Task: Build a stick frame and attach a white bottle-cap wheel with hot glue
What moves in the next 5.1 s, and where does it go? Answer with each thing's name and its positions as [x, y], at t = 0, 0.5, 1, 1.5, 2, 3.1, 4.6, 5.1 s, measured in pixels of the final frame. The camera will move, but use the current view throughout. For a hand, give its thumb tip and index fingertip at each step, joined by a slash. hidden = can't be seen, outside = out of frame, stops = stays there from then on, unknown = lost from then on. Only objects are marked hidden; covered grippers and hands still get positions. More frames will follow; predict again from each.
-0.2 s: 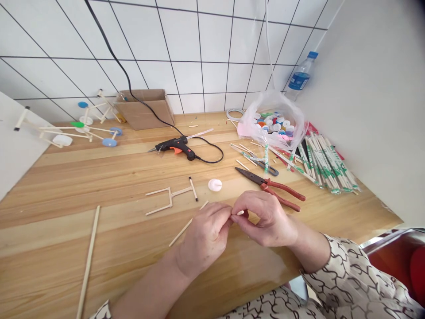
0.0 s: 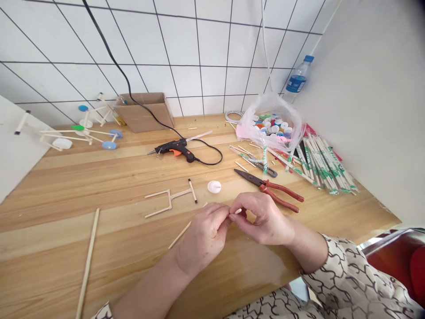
red-handled pliers: [264, 185] [264, 185] [264, 185] [264, 185] [264, 185] [264, 185] [248, 200] [242, 204]
pair of short wooden sticks: [235, 214] [236, 210] [234, 214] [235, 213] [234, 212] [228, 195] [212, 189] [212, 194]
left hand: [230, 213]/[239, 218] [232, 214]/[237, 222] [228, 214]/[239, 222] [227, 214]/[237, 223] [227, 214]/[236, 223] [225, 200]/[226, 213] [210, 192]/[215, 206] [212, 194]/[216, 209]
right hand: [236, 215]/[234, 219] [236, 214]/[236, 219] [236, 216]/[235, 221] [235, 215]/[235, 221] [236, 215]/[233, 219] [237, 198]/[242, 193] [264, 231]/[248, 211] [251, 233]/[240, 207]

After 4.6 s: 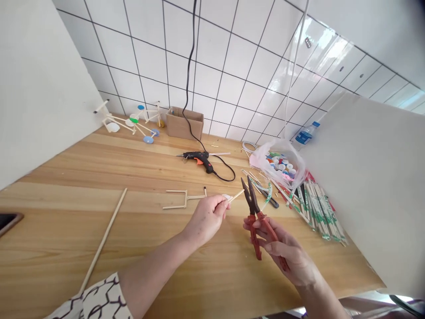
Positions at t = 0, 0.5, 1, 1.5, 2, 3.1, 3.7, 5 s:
red-handled pliers: [256, 217] [250, 220] [246, 222] stops
right hand: [267, 247]/[256, 226] [255, 246]/[247, 223] [250, 247]/[243, 223] [251, 245]/[242, 225] [253, 246]/[243, 225] [254, 245]/[245, 221] stops

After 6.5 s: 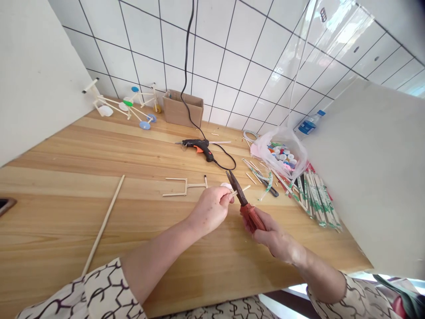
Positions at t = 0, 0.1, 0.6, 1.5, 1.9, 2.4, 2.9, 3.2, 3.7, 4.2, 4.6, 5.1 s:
red-handled pliers: [247, 210] [247, 210] [246, 212] [248, 219] [249, 219] [248, 218] [252, 211] [255, 208] [257, 203] stops
pair of short wooden sticks: [234, 194] [234, 194] [234, 196] [235, 204] [238, 203] [237, 203] [242, 196] [244, 195] [239, 204] [238, 192] [236, 197] [234, 204]
left hand: [230, 195]/[231, 207] [231, 195]/[231, 207] [232, 197]/[231, 210] [235, 204]/[232, 218] [235, 204]/[235, 217] [234, 203]/[234, 216] [238, 201]/[241, 209] [245, 198]/[244, 207] [253, 198]/[246, 203] [244, 193]/[243, 193] [238, 198]/[240, 196] [237, 206]/[238, 205]
right hand: [254, 235]/[246, 223] [255, 237]/[244, 223] [256, 240]/[247, 226] [261, 249]/[255, 238] [263, 250]/[250, 234] [260, 248]/[248, 232] [265, 239]/[258, 227] [265, 233]/[257, 222] [259, 211]/[261, 208] [228, 203]/[228, 202] [232, 205]/[232, 211] [231, 211]/[225, 211]

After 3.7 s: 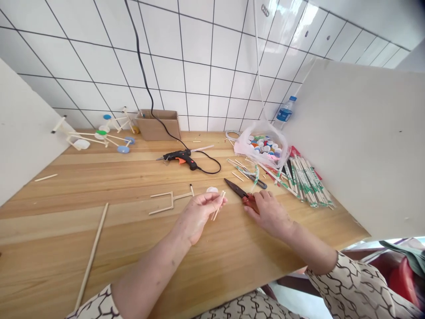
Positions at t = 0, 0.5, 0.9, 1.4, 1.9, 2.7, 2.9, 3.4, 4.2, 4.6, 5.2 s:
pair of short wooden sticks: [218, 206] [216, 194] [219, 199] [218, 205] [218, 206] [219, 208] [219, 209] [228, 192] [228, 194] stops
left hand: [229, 197]/[227, 202] [220, 194]/[221, 194] [219, 199]/[222, 197] [221, 207]/[221, 206] [219, 203]/[218, 209] [219, 209]/[218, 213] [220, 210]/[219, 212] [220, 199]/[219, 201] [226, 206]/[227, 208] [224, 205]/[224, 211] [225, 206]/[221, 213]
right hand: [248, 207]/[250, 203] [207, 206]/[209, 206] [217, 207]/[218, 213] [218, 212]/[212, 214] [215, 210]/[211, 214] [220, 213]/[218, 219] [219, 214]/[219, 220] [227, 190]/[229, 194] [221, 198]/[224, 201] [220, 200]/[223, 203] [226, 191]/[228, 198]

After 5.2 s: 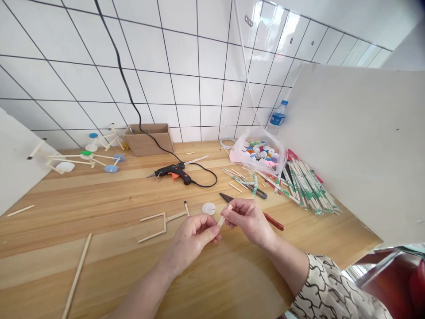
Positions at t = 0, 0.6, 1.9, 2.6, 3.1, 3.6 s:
red-handled pliers: [251, 211] [251, 211] [249, 208] [252, 205] [248, 219] [244, 223]
pair of short wooden sticks: [224, 216] [221, 221] [216, 217] [218, 220] [218, 220] [214, 225]
left hand: [222, 227]/[219, 236] [225, 220]/[231, 219] [220, 219]/[226, 223] [222, 222]/[226, 230] [219, 219]/[221, 234] [215, 223]/[216, 241]
right hand: [222, 211]/[225, 217] [217, 218]/[220, 227] [239, 216]/[241, 212] [253, 218]/[257, 226] [251, 246]/[241, 241] [240, 255]/[231, 245]

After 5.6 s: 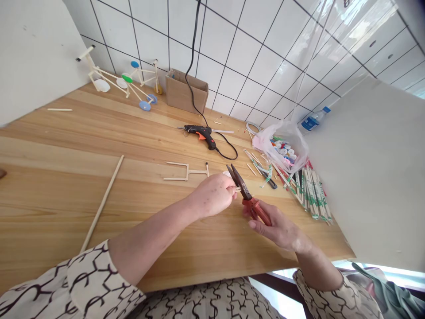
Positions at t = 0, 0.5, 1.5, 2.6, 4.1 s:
red-handled pliers: hidden [251, 204] [258, 187] stops
pair of short wooden sticks: [236, 190] [238, 191] [241, 181] [237, 193] [235, 193]
left hand: [235, 189]/[233, 203] [235, 192]/[233, 203] [248, 183]/[244, 193] [238, 191]/[242, 195] [205, 201]/[201, 206]

